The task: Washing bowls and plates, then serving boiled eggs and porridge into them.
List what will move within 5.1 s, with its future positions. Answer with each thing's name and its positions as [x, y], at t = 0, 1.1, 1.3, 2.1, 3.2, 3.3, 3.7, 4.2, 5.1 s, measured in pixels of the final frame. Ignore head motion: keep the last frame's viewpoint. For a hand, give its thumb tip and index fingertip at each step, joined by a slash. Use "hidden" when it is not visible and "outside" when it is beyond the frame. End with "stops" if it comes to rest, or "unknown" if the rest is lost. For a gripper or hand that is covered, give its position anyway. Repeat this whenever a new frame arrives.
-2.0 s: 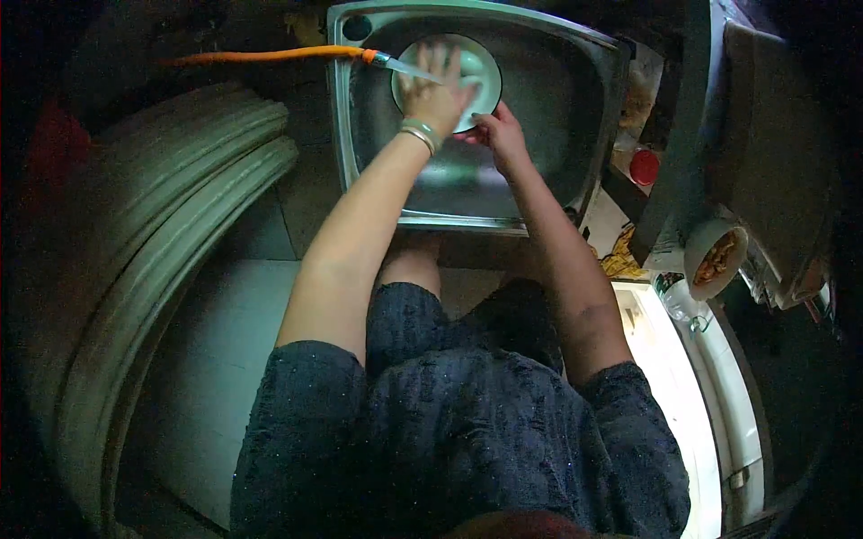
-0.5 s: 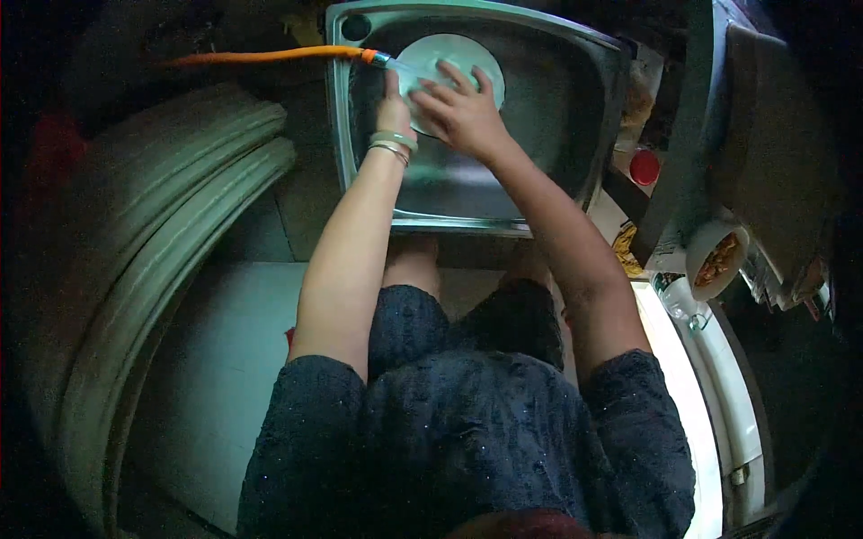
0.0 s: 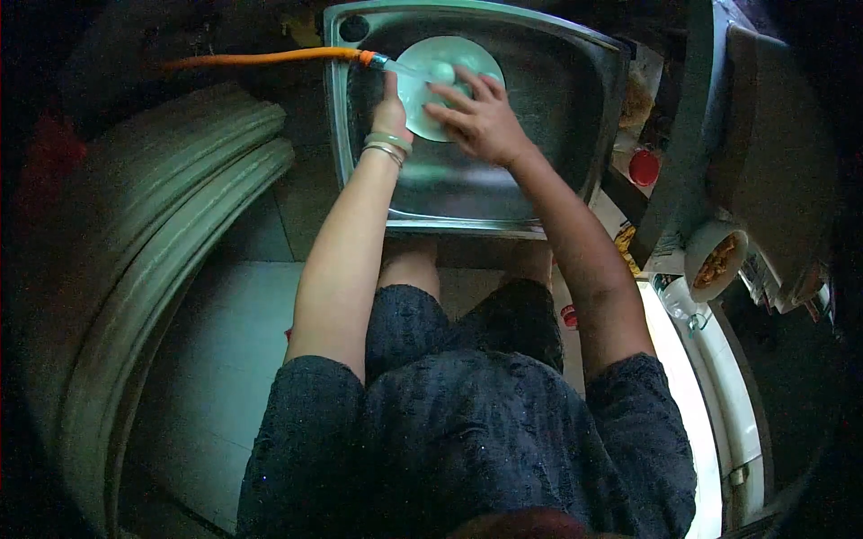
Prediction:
white enamel dish of eggs: [450, 89] [446, 88] [450, 83] [464, 90] [451, 84] [447, 85] [454, 84] [473, 104] [474, 146]
left hand: [384, 69]/[418, 70] [386, 70]/[414, 73] [380, 68]/[412, 69] [402, 67]/[424, 72] [466, 82]/[452, 47] [469, 89]/[457, 54] [329, 58]/[322, 50] [163, 24]/[139, 27] [402, 130]/[429, 116]
right hand: [450, 130]/[428, 109] [442, 103]/[434, 76] [416, 113]/[409, 82] [429, 107]/[424, 76] [498, 80]/[486, 76] [494, 82]/[486, 77] [501, 82]/[494, 76] [531, 103]/[514, 98] [509, 154]/[545, 104]

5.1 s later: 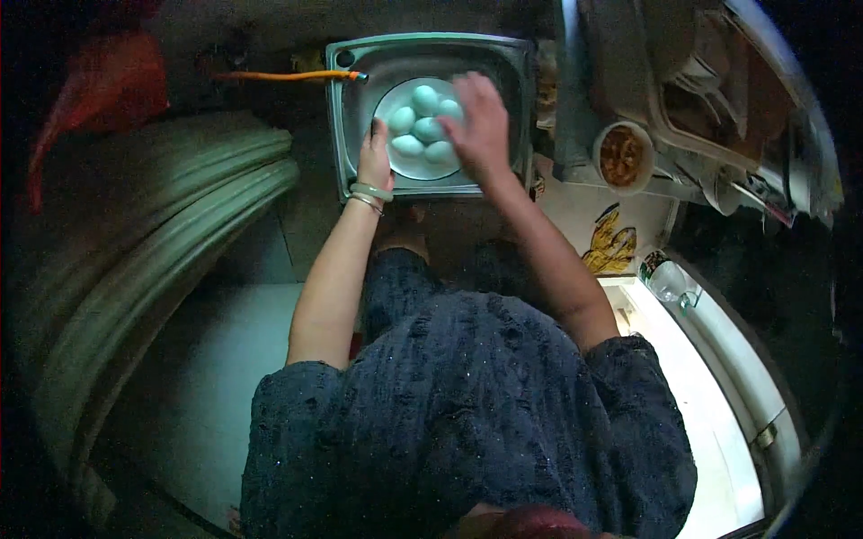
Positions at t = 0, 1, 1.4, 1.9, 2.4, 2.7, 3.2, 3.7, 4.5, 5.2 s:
white enamel dish of eggs: [425, 128] [386, 124] [482, 144] [644, 206] [731, 229] [760, 176] [757, 117] [755, 102] [751, 94] [726, 70]
left hand: [376, 118]/[395, 114] [357, 90]/[321, 83] [350, 89]/[359, 77] [461, 118]/[520, 102] [694, 163]/[694, 153] [744, 124]/[737, 115] [740, 128]/[725, 108] [721, 92]/[695, 41] [707, 77]/[693, 28] [694, 71]/[668, 47]
right hand: [439, 118]/[457, 85] [354, 115]/[347, 81] [380, 124]/[388, 69] [552, 195]/[578, 117] [732, 246]/[724, 218] [758, 198]/[750, 180] [757, 153]/[751, 132] [753, 143]/[746, 120] [764, 196]/[753, 181] [748, 183]/[740, 165]

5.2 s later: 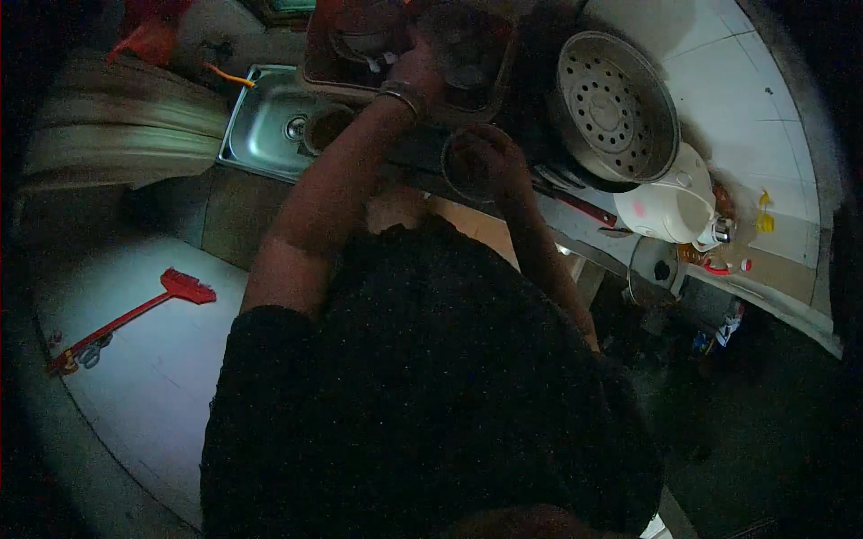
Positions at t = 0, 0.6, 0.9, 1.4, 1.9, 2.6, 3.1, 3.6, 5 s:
white bowl of orange-brown food: [326, 131] [326, 131] [330, 131] [334, 132] [314, 146] [344, 25] [357, 17] [367, 12] hidden
left hand: [435, 64]/[415, 52] [434, 60]/[418, 35] [373, 47]/[359, 30] [326, 155]/[327, 151] [303, 160]/[306, 158] [323, 36]/[332, 43] [335, 18]/[337, 27] [351, 14]/[354, 25] [391, 128]/[406, 124]
right hand: [471, 141]/[467, 129] [467, 141]/[461, 134] [464, 154]/[465, 134] [446, 160]/[445, 148] [443, 156]/[437, 148] [449, 164]/[443, 157] [460, 166]/[451, 159] [460, 165]/[454, 155] [506, 148]/[510, 119]

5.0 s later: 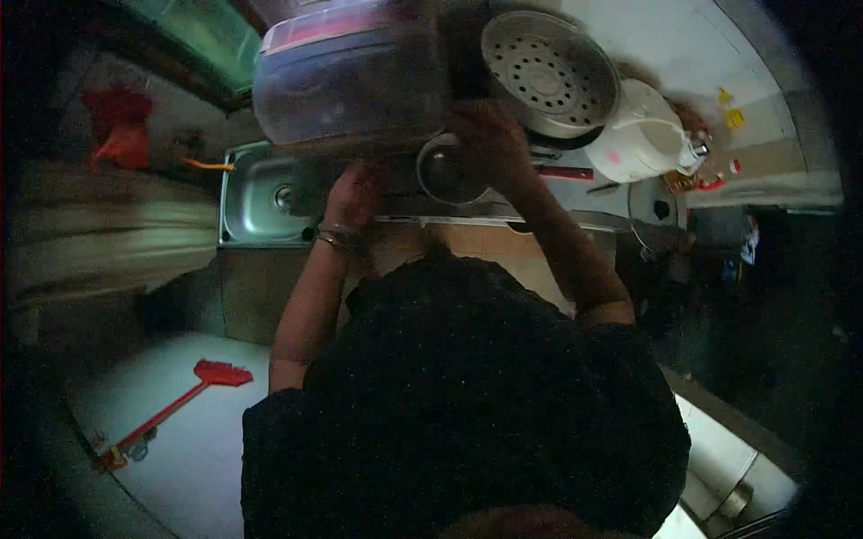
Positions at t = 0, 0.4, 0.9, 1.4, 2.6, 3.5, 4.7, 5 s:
perforated metal steamer tray: [549, 73] [549, 71] [417, 25] [333, 17] [313, 40] stops
metal ladle with red handle: [542, 171] [542, 171] [542, 171] [542, 171] [512, 176] [548, 135] [556, 149] [581, 94]
plain white bowl: [452, 168] [452, 168] [452, 168] [452, 168] [452, 168] [452, 168] [452, 168] [414, 211]
left hand: [364, 164]/[376, 157] [384, 198]/[390, 191] [380, 230]/[385, 223] [352, 243]/[358, 231] unknown
right hand: [468, 144]/[461, 118] [546, 127]/[550, 115] [412, 83]/[410, 66] [278, 75]/[283, 67] [561, 176]/[550, 179] [653, 157]/[637, 153] [675, 215]/[671, 190] [672, 175]/[682, 172]

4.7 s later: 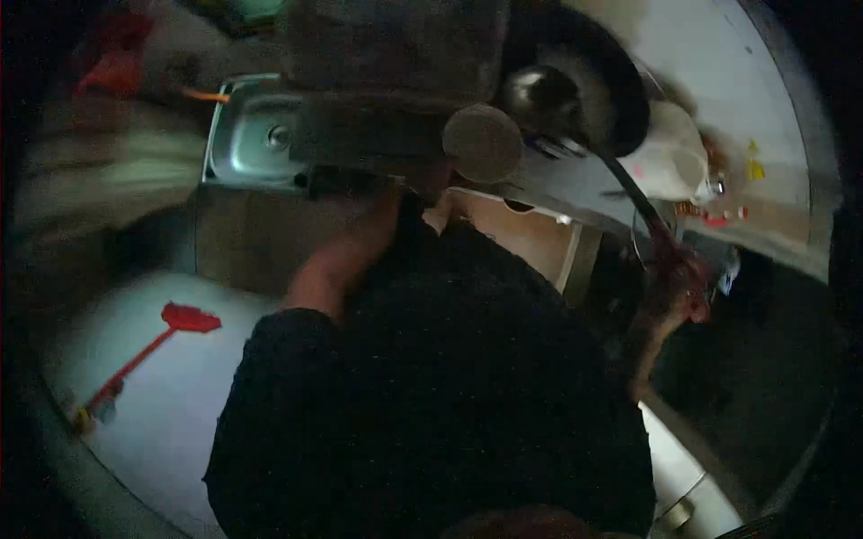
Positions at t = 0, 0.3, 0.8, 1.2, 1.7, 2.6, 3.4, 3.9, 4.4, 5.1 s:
metal ladle with red handle: [610, 162] [644, 113] [673, 127] [636, 111] [631, 125] [632, 114] [635, 116] [655, 129] [649, 134] [659, 143]
plain white bowl: [483, 144] [434, 179] [246, 191] [202, 124] [208, 126] [219, 155] [268, 184] [455, 178] [472, 165] [483, 169]
left hand: [461, 154]/[460, 153] [414, 205]/[416, 207] [226, 195]/[241, 190] [213, 135]/[183, 118] [220, 141]/[191, 121] [228, 173]/[205, 146] [232, 205]/[247, 188] [422, 194]/[412, 184] [446, 194]/[445, 185] [469, 212]/[458, 186]
right hand: [696, 256]/[701, 235] [702, 217]/[711, 217] [707, 194]/[707, 184] [643, 161]/[644, 145] [652, 160]/[641, 147] [635, 162]/[632, 144] [633, 167]/[637, 143] [655, 189]/[660, 172] [660, 193]/[653, 180] [666, 198]/[670, 183]

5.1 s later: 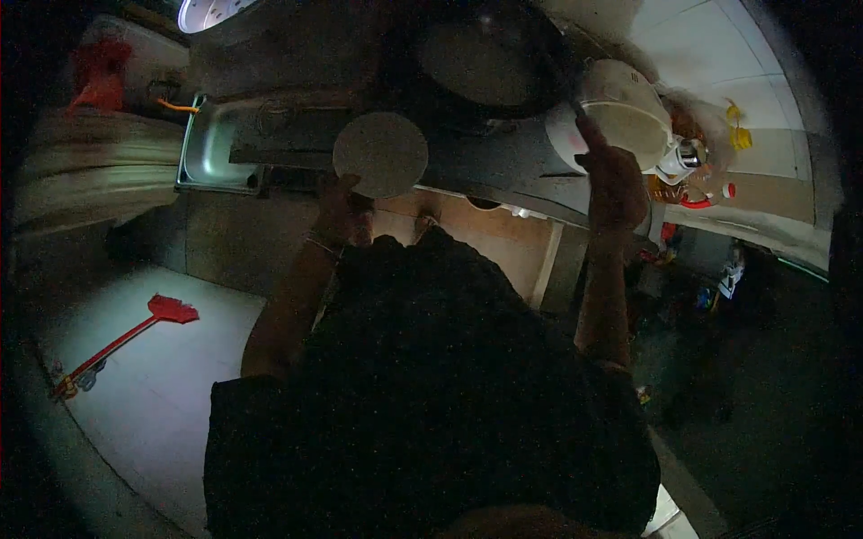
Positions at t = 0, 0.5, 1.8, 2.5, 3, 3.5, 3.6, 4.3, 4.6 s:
metal ladle with red handle: [560, 88] [464, 167] [457, 156] [457, 156] [457, 156] [426, 166] [429, 174] [507, 79] [508, 80]
plain white bowl: [380, 155] [383, 152] [389, 141] stops
left hand: [374, 202]/[364, 176] [371, 182]/[371, 166] [386, 183]/[380, 166] [388, 173]/[383, 158] [348, 190]/[346, 184] [342, 185]/[350, 190] [339, 183]/[349, 188] [331, 207]/[337, 195] [328, 197]/[332, 196]
right hand: [586, 159]/[589, 139] [537, 186]/[519, 182] [623, 215]/[636, 206] [631, 220]/[642, 225] [522, 202]/[518, 185] [445, 199]/[442, 172] [451, 212]/[447, 200] [518, 126]/[528, 103] [525, 121]/[522, 101]

